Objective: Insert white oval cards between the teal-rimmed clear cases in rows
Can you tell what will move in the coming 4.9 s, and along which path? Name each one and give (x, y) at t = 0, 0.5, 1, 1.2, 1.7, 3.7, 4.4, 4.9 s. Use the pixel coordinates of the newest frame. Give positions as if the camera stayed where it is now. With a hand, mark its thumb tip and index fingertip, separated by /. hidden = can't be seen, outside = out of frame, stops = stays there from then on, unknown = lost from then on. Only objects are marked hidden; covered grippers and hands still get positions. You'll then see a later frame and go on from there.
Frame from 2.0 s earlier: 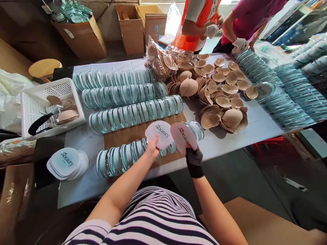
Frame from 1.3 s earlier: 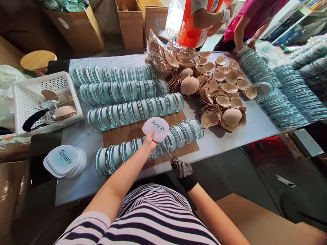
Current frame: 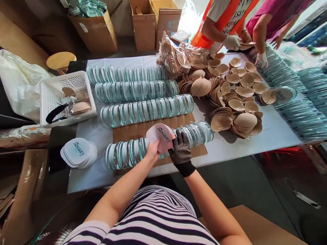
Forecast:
small stack of white oval cards: (158, 136) (151, 129) (153, 130) (153, 130) (152, 129) (141, 135) (128, 137) (128, 138)
white oval card: (163, 137) (169, 165) (165, 151) (162, 149) hidden hidden hidden hidden
white oval card: hidden hidden hidden hidden hidden hidden (145, 173) (142, 157)
left hand: (161, 138)/(160, 135) (150, 130)/(149, 127) (151, 131)/(151, 128) (152, 131)/(151, 128) (151, 131)/(150, 128) (141, 136)/(140, 133) (126, 137)/(126, 134) (126, 137)/(127, 135)
right hand: (169, 142)/(171, 134) (177, 173)/(173, 167) (166, 156)/(167, 156) (163, 153)/(163, 154) (165, 143)/(163, 142) (157, 141)/(158, 136) (151, 180)/(148, 168) (143, 162)/(146, 160)

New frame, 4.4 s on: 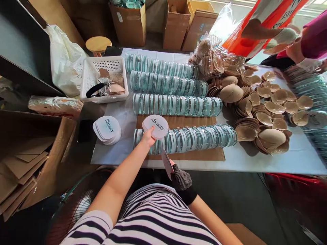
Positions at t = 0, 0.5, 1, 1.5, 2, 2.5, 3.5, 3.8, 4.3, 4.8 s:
small stack of white oval cards: (155, 127) (155, 127) (155, 127) (155, 127) (155, 131) (147, 126) (147, 127) (147, 127) (145, 129) (139, 129)
white oval card: (167, 164) (165, 149) hidden hidden hidden hidden hidden hidden hidden hidden
white oval card: hidden hidden hidden hidden (160, 132) (165, 155) hidden hidden hidden hidden
left hand: (155, 126)/(154, 123) (154, 126)/(154, 124) (154, 127)/(154, 125) (153, 128)/(153, 125) (157, 131)/(154, 128) (145, 126)/(144, 124) (144, 128)/(144, 126) (144, 127)/(143, 125) (144, 130)/(143, 128) (139, 129)/(138, 127)
right hand: (172, 172)/(170, 160) (165, 153)/(167, 153) (163, 149)/(160, 152) (162, 143)/(160, 147) (166, 137)/(170, 125) (169, 160)/(168, 152) (150, 150)/(150, 152) (149, 145)/(150, 150) (148, 138)/(151, 126) (153, 140)/(153, 136)

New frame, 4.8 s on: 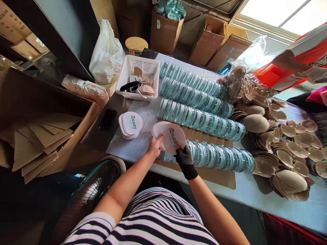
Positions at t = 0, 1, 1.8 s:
small stack of white oval cards: (160, 133) (131, 122) (131, 122)
white oval card: (174, 138) (159, 150) hidden
left hand: (164, 133)/(162, 131) (157, 140)/(156, 135) (157, 139)/(159, 132)
right hand: (175, 148)/(174, 143) (161, 160)/(161, 153) (160, 150)/(159, 150)

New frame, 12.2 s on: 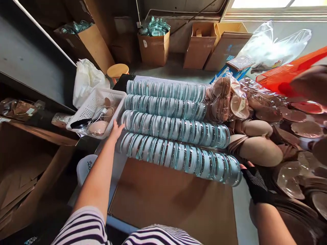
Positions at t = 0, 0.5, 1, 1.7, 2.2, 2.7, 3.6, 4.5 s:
row of teal-rimmed clear cases: (176, 157) (176, 183) (182, 229) (175, 226) stops
left hand: (124, 126)/(116, 121) (107, 171)/(113, 169) (110, 197)/(109, 191) (110, 196)/(116, 185) (112, 195)/(117, 184) (118, 211)/(119, 197) (129, 221)/(133, 207) (134, 227)/(140, 210)

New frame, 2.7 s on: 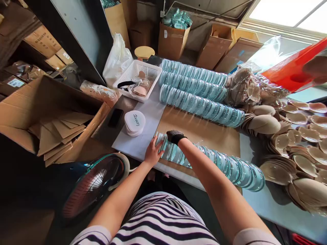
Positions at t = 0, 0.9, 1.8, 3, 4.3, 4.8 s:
left hand: (162, 150)/(163, 141) (171, 157)/(176, 147) (176, 160)/(181, 150) (192, 164)/(197, 153) (201, 168)/(204, 155) (202, 168)/(205, 157)
right hand: (168, 137)/(168, 137) (180, 141)/(180, 140) (186, 153)/(185, 152) (197, 148)/(196, 147) unknown

